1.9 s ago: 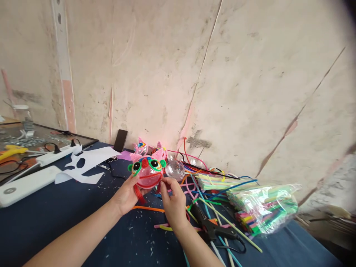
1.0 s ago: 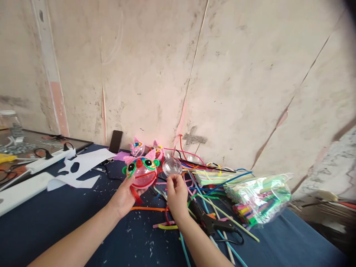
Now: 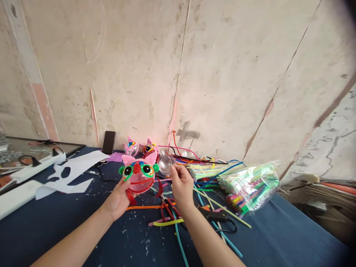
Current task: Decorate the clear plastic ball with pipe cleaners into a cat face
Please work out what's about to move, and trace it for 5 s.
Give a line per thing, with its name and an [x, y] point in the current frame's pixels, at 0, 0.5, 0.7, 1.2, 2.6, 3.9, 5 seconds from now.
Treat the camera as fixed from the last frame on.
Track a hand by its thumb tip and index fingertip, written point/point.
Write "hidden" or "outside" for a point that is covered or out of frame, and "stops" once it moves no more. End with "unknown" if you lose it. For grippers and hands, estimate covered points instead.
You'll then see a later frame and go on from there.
pipe-cleaner cat face ball with green eyes: [139, 176] [143, 180] [141, 178] [128, 167] [138, 174] [141, 180] [138, 177]
left hand: [131, 179]/[135, 172] [134, 183]/[137, 171] [133, 181]/[136, 171] [122, 169]/[126, 163] [128, 175]/[137, 169] [140, 187]/[136, 173] [134, 180]/[132, 173]
right hand: [170, 167]/[168, 169] [169, 170]/[166, 174] [177, 165]/[174, 167] [191, 161]/[192, 169] [155, 177]/[154, 179] [154, 180]/[147, 173] [171, 166]/[172, 173]

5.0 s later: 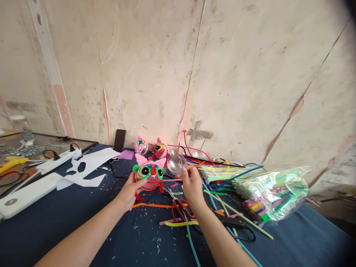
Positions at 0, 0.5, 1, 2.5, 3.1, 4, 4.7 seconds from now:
pipe-cleaner cat face ball with green eyes: [149, 175] [153, 178] [151, 177] [153, 173] [151, 175] [141, 184] [147, 188]
left hand: [146, 178]/[143, 171] [150, 183]/[147, 173] [151, 182]/[147, 173] [150, 179]/[149, 172] [138, 170]/[136, 168] [129, 164]/[132, 168] [144, 175]/[145, 171]
right hand: [183, 166]/[184, 173] [165, 178]/[161, 181] [163, 182]/[155, 174] [161, 181]/[163, 173] [169, 181]/[166, 181] [157, 184]/[160, 174] [157, 186]/[158, 178]

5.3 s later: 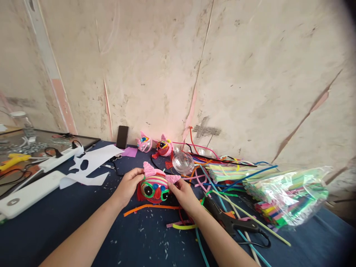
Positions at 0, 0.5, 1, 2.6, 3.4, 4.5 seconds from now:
right hand: [166, 181]/[165, 180] [166, 181]/[164, 182] [170, 180]/[165, 182] [176, 178]/[175, 179] [210, 162]/[207, 163] [231, 174]/[226, 173]

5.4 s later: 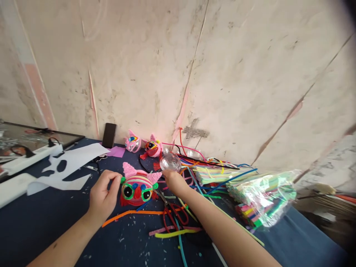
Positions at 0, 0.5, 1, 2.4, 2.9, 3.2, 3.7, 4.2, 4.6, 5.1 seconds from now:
black pipe cleaner: [149, 171] [158, 161] [146, 189] [146, 180] [148, 180] [148, 179] [149, 178] [145, 178] [143, 175] [140, 176]
left hand: [117, 177]/[120, 180] [121, 180]/[124, 182] [127, 186]/[135, 177] [131, 185]/[139, 175] [134, 190]/[142, 177] [135, 190]/[143, 182] [136, 191]/[144, 183] [133, 188]/[140, 178] [127, 185]/[135, 175] [124, 186]/[134, 173]
right hand: [166, 178]/[160, 178] [170, 170]/[167, 170] [175, 186]/[166, 188] [158, 183]/[158, 193] [156, 186]/[155, 192] [156, 186]/[155, 191] [156, 184]/[156, 192] [156, 188]/[149, 186] [156, 187]/[149, 184] [156, 188]/[149, 183]

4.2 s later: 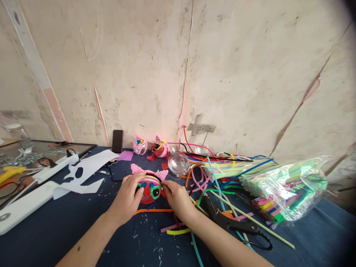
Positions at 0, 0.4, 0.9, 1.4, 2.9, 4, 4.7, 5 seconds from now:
pipe-cleaner cat face ball with green eyes: [148, 188] [146, 188] [146, 189] [145, 189] [149, 191] [146, 193] stops
black pipe cleaner: [151, 176] [150, 174] [148, 174] [149, 175] [149, 178] [144, 180] stops
left hand: [141, 186]/[147, 177] [136, 184]/[143, 175] [133, 186]/[141, 173] [136, 188]/[146, 174] [139, 194]/[149, 179] [132, 186]/[142, 180] [129, 186]/[141, 177] [133, 189]/[145, 183]
right hand: [165, 186]/[158, 184] [164, 185]/[157, 182] [164, 186]/[158, 181] [165, 186]/[162, 184] [158, 175]/[153, 174] [150, 177]/[145, 181] [153, 181]/[149, 185] [153, 180]/[148, 184]

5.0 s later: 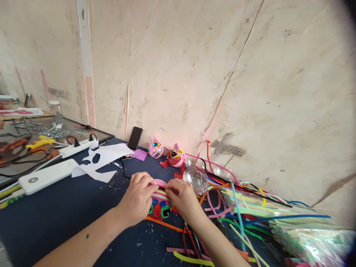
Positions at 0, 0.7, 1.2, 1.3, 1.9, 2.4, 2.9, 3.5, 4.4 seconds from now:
left hand: [147, 192]/[161, 190] [150, 191]/[159, 180] [151, 191]/[160, 190] [151, 190]/[160, 190] [151, 190]/[161, 188] [149, 188]/[159, 184] [147, 186]/[159, 180] [146, 186]/[158, 187] [151, 187]/[159, 186]
right hand: [168, 189]/[163, 191] [168, 185]/[163, 189] [179, 189]/[176, 191] [180, 194]/[178, 194] [179, 198]/[174, 199] [178, 199]/[171, 199] [178, 200]/[170, 195] [182, 197]/[172, 193] [182, 198]/[172, 192]

